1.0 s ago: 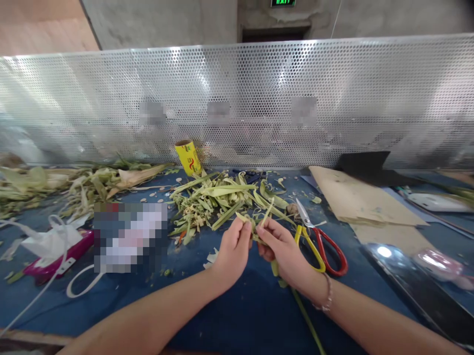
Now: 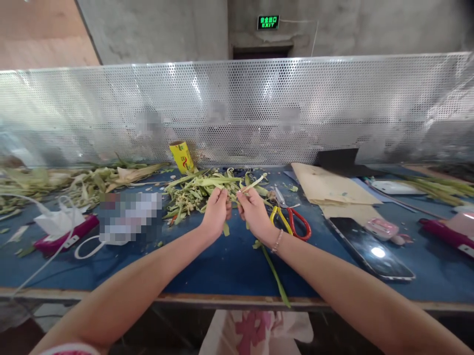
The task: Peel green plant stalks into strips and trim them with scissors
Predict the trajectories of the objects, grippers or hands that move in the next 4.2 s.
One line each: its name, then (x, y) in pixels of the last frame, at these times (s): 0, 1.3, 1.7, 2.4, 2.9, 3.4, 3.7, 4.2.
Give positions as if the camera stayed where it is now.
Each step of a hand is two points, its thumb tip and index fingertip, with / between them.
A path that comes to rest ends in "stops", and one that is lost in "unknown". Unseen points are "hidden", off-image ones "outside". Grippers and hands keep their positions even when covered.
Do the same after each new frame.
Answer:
left hand: (228, 188)/(222, 200) (238, 202)/(239, 192) (230, 189)/(236, 193) (236, 201)/(239, 195) (239, 202)/(237, 199) (234, 195)/(232, 200) (231, 196)/(231, 198) (235, 198)/(231, 203)
right hand: (236, 193)/(239, 197) (246, 188)/(250, 190) (240, 195)/(243, 197) (233, 209)/(233, 183) (242, 197)/(243, 196) stops

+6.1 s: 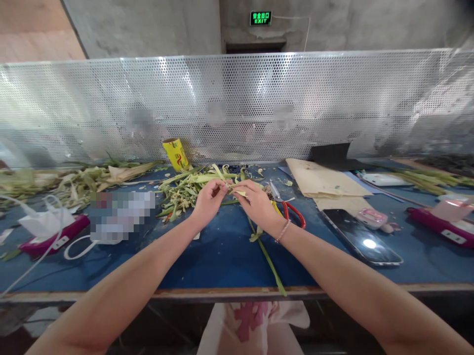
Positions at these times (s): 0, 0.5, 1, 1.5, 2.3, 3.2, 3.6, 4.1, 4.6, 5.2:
left hand: (228, 187)/(226, 191) (234, 198)/(226, 199) (229, 195)/(224, 197) (233, 197)/(225, 203) (229, 192)/(224, 198) (234, 198)/(235, 199) (237, 197)/(237, 201) (231, 191)/(222, 202) (233, 194)/(232, 197) (235, 197)/(237, 197)
right hand: (236, 193)/(229, 195) (239, 188)/(236, 192) (237, 189)/(239, 193) (238, 189)/(238, 193) (240, 185)/(243, 192) (239, 190)/(235, 191) (235, 193)/(234, 192) (237, 189)/(235, 191) (239, 187)/(233, 186) (235, 191)/(232, 190)

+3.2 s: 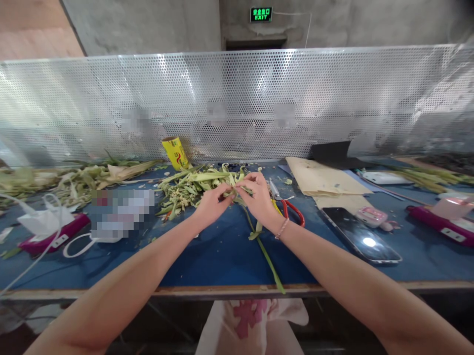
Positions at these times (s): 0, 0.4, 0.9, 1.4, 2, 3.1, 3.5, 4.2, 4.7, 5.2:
left hand: (233, 196)/(234, 198) (236, 196)/(236, 199) (230, 189)/(221, 201) (232, 192)/(231, 195) (234, 195)/(236, 195) (233, 191)/(230, 194) (232, 191)/(229, 193) stops
right hand: (238, 189)/(234, 189) (234, 191)/(233, 190) (236, 187)/(234, 190) (238, 186)/(232, 185) (234, 189)/(231, 189) (233, 194)/(234, 192) (232, 194)/(238, 195) (238, 191)/(238, 194) (236, 194)/(237, 191) (238, 191)/(243, 186)

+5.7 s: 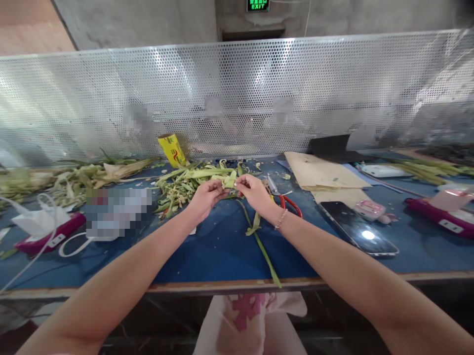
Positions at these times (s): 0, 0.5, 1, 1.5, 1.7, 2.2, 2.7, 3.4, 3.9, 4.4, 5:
left hand: (227, 190)/(225, 185) (229, 196)/(226, 188) (231, 191)/(226, 188) (228, 193)/(228, 181) (226, 196)/(229, 183) (226, 204)/(236, 187) (234, 203)/(237, 185) (223, 185)/(222, 192) (221, 181)/(220, 191) (223, 181)/(224, 190) (226, 187)/(227, 193)

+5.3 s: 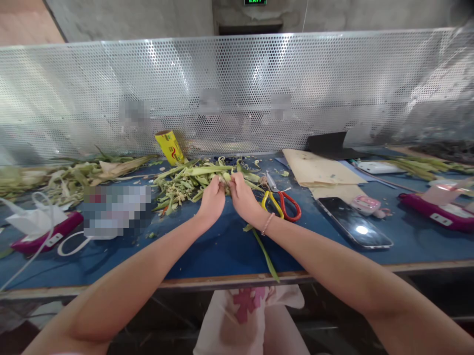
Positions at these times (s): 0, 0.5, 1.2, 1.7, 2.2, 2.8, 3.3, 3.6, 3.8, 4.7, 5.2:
left hand: (222, 184)/(223, 190) (223, 178)/(221, 186) (224, 177)/(223, 185) (223, 177)/(218, 185) (221, 177)/(222, 180) (227, 182)/(225, 187) (226, 182)/(226, 188) (218, 179)/(220, 184) stops
right hand: (231, 182)/(231, 185) (230, 179)/(236, 187) (230, 177)/(232, 182) (227, 192)/(227, 187) (231, 184)/(234, 182) (228, 195)/(230, 196) (227, 195)/(228, 195) (228, 193)/(223, 194) (226, 192)/(223, 194) (228, 193)/(227, 194) (227, 192)/(231, 201)

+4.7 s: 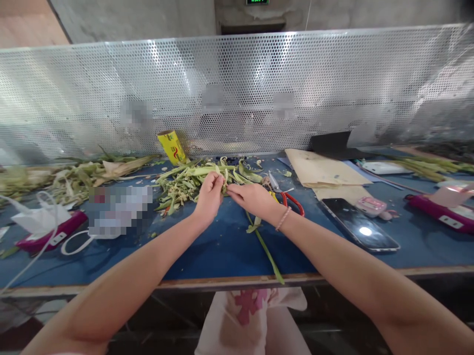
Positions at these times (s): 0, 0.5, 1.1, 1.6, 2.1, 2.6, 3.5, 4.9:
left hand: (224, 177)/(221, 185) (223, 174)/(223, 182) (225, 190)/(225, 189) (220, 194)/(224, 191) (221, 189)/(221, 188) (226, 191)/(224, 192) (228, 188)/(228, 190) (233, 192)/(225, 199)
right hand: (230, 193)/(229, 194) (229, 192)/(233, 201) (237, 190)/(233, 194) (234, 192)/(232, 193) (239, 187)/(234, 190) (237, 191)/(235, 195) (237, 191)/(231, 183) (232, 193)/(230, 199)

